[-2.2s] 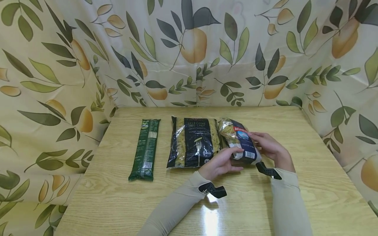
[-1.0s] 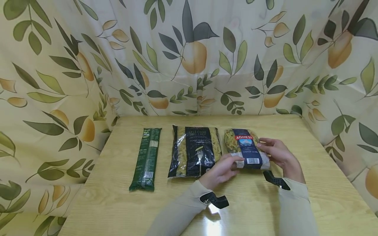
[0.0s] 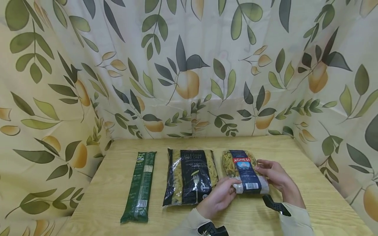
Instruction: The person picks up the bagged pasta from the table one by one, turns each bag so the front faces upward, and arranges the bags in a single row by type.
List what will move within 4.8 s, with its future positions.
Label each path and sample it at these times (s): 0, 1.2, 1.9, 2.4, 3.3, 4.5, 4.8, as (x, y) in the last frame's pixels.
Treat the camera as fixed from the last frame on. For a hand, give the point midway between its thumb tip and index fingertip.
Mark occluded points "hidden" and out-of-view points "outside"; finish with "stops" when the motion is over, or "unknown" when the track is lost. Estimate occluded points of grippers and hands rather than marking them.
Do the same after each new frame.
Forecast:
left hand: (241, 180) (241, 181) (244, 180) (236, 175) (170, 153) (132, 167) (133, 171)
right hand: (262, 163) (265, 165) (265, 166) (267, 159) (229, 138) (171, 157) (167, 162)

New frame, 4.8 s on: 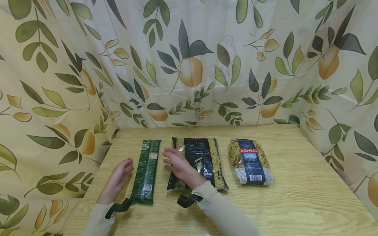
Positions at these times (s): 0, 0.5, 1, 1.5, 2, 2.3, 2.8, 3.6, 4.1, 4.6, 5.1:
left hand: (138, 159) (141, 162) (144, 164) (146, 162) (148, 162) (147, 162) (145, 162) (143, 161) (142, 160) (144, 161) (145, 163)
right hand: (170, 151) (165, 159) (160, 166) (160, 166) (155, 165) (156, 166) (155, 166) (157, 168) (159, 166) (160, 166) (161, 164)

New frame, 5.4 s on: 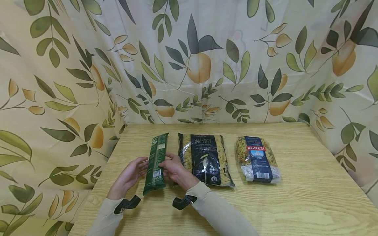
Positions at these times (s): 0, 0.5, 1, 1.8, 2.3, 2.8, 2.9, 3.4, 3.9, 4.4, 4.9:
right hand: (168, 159) (169, 157) (167, 157) (163, 161) (157, 162) (156, 163) (156, 163) (155, 164) (158, 162) stops

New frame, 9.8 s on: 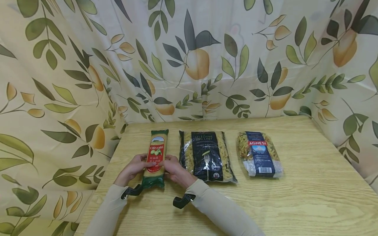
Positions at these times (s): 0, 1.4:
left hand: (162, 159) (155, 146)

